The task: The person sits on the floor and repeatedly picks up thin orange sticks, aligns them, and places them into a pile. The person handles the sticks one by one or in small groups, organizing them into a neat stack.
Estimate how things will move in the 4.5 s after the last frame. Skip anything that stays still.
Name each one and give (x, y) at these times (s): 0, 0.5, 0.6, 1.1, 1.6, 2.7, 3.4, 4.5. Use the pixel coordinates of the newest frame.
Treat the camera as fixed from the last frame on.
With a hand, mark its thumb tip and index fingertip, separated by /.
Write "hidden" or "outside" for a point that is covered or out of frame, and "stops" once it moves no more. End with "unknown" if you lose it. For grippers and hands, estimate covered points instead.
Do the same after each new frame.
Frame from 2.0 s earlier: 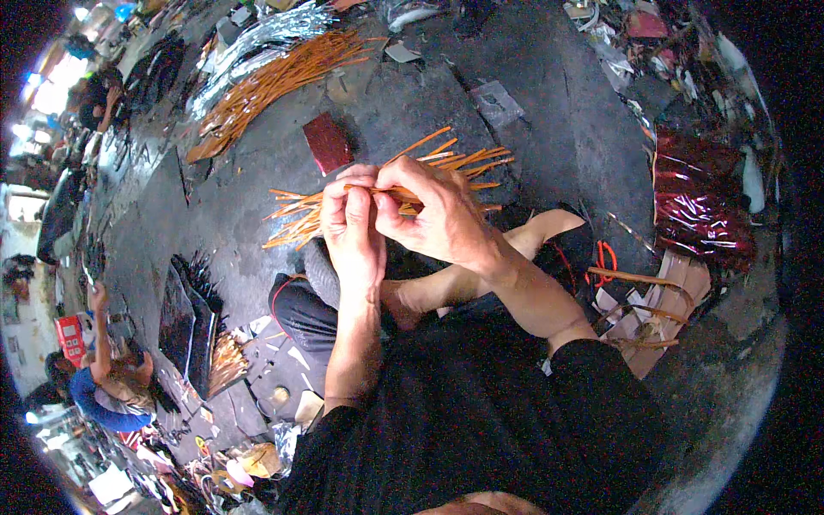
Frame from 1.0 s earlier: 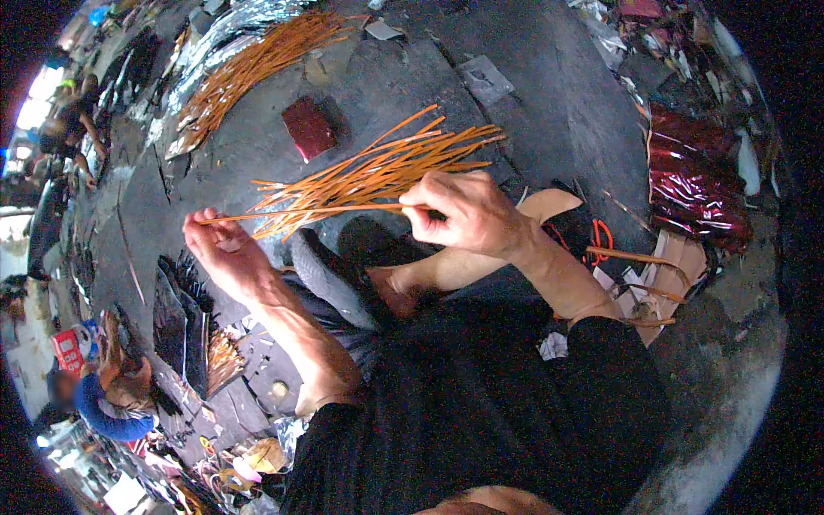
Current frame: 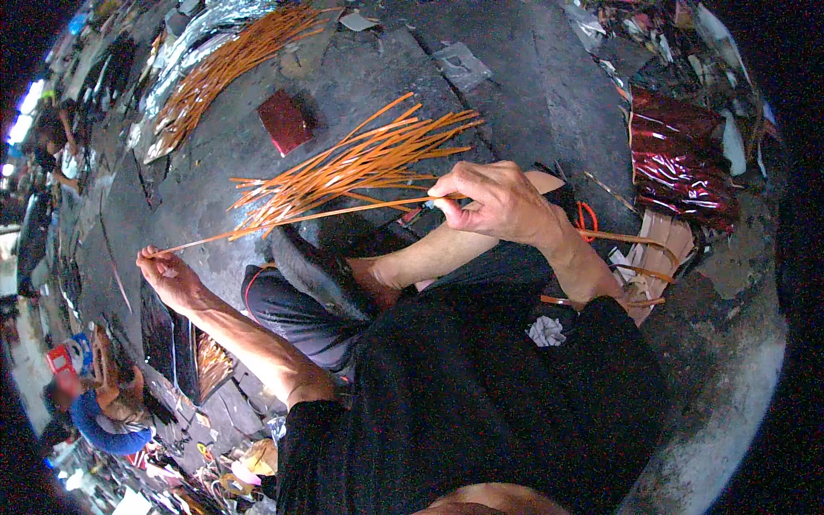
thin orange stick: (628, 238) (628, 238) (628, 238) (648, 243) (487, 140) (328, 182) (307, 207) (319, 206)
left hand: (139, 262)/(143, 253) (198, 216)/(192, 213) (203, 229)/(198, 227) (251, 172)/(250, 158) (414, 130)/(413, 121) (246, 195)/(254, 185) (155, 255)/(157, 240) (140, 265)/(143, 252)
right hand: (444, 202)/(443, 192) (518, 108)/(512, 98) (561, 117)/(558, 111) (581, 223)/(584, 219) (479, 157)/(467, 133) (367, 191)/(366, 178) (417, 195)/(420, 183) (461, 183)/(467, 170)

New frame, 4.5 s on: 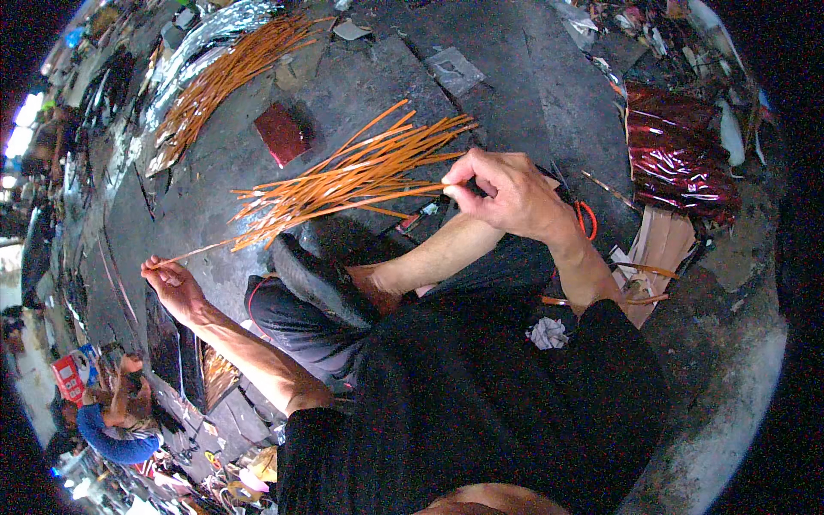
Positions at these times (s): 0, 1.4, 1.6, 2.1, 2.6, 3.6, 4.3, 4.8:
thin orange stick: (646, 269) (661, 191) (608, 145) (461, 161) (398, 162) (304, 199) (313, 217) (326, 216)
left hand: (145, 276)/(147, 263) (352, 159)/(354, 144) (445, 165)/(449, 145) (407, 145)/(409, 141) (355, 159)/(352, 148) (200, 227)/(200, 214) (150, 269)/(150, 256) (153, 268)/(155, 257)
right hand: (455, 189)/(460, 176) (642, 178)/(643, 165) (590, 142)/(588, 118) (434, 175)/(434, 139) (397, 180)/(395, 158) (383, 199)/(385, 186) (427, 207)/(428, 197) (460, 202)/(461, 188)

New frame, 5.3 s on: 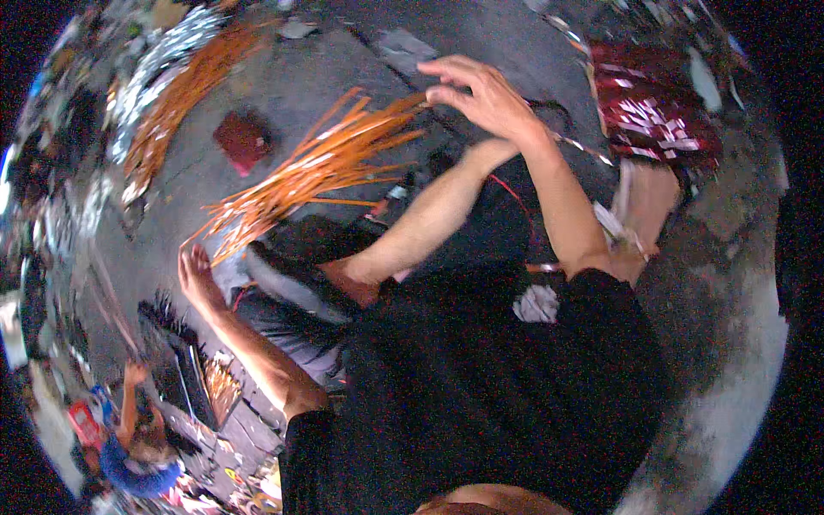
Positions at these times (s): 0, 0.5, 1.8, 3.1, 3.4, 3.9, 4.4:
thin orange stick: (612, 261) (601, 251) (465, 94) (214, 247) (219, 246) (244, 245) (261, 237)
left hand: (181, 272)/(178, 264) (205, 230)/(202, 217) (333, 161)/(347, 141) (179, 259)/(184, 245) (155, 290)/(157, 273) (137, 320)/(137, 306) (136, 321)/(138, 309)
right hand: (427, 91)/(420, 74) (558, 229)/(555, 220) (473, 99)/(469, 99) (301, 213)/(293, 199) (318, 212)/(312, 200) (361, 199)/(357, 189) (387, 191)/(387, 179)

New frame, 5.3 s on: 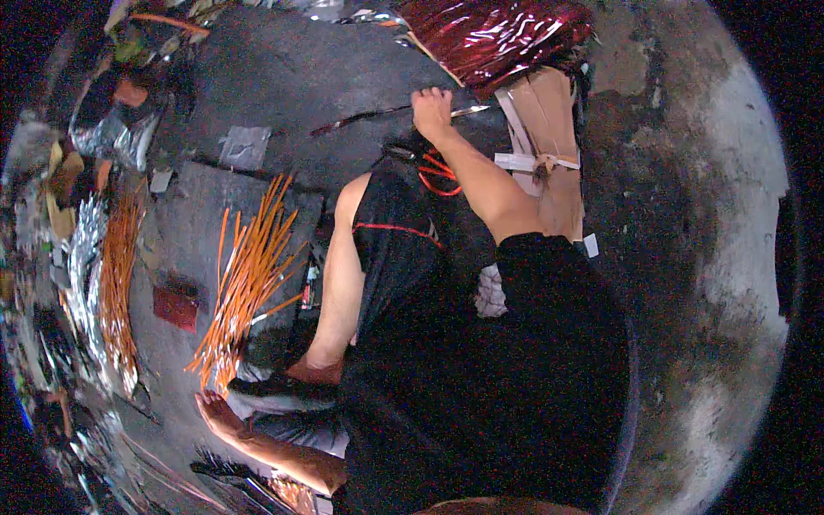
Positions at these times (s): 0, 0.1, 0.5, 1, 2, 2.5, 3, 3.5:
bundle of orange sticks: (247, 281) (247, 281) (247, 281) (247, 281) (233, 292) (136, 320) hidden hidden
left hand: (198, 404)/(196, 392) (191, 391)/(189, 379) (197, 386)/(193, 377) (216, 412)/(213, 404) (210, 346)/(196, 336) (116, 405)/(104, 407) (182, 358)/(182, 351) (192, 354)/(191, 347)
right hand: (420, 106)/(417, 101) (422, 111)/(419, 110) outside (250, 330)/(203, 299) (219, 324)/(199, 317) (107, 286)/(88, 287) (175, 330)/(161, 277) (188, 313)/(160, 278)

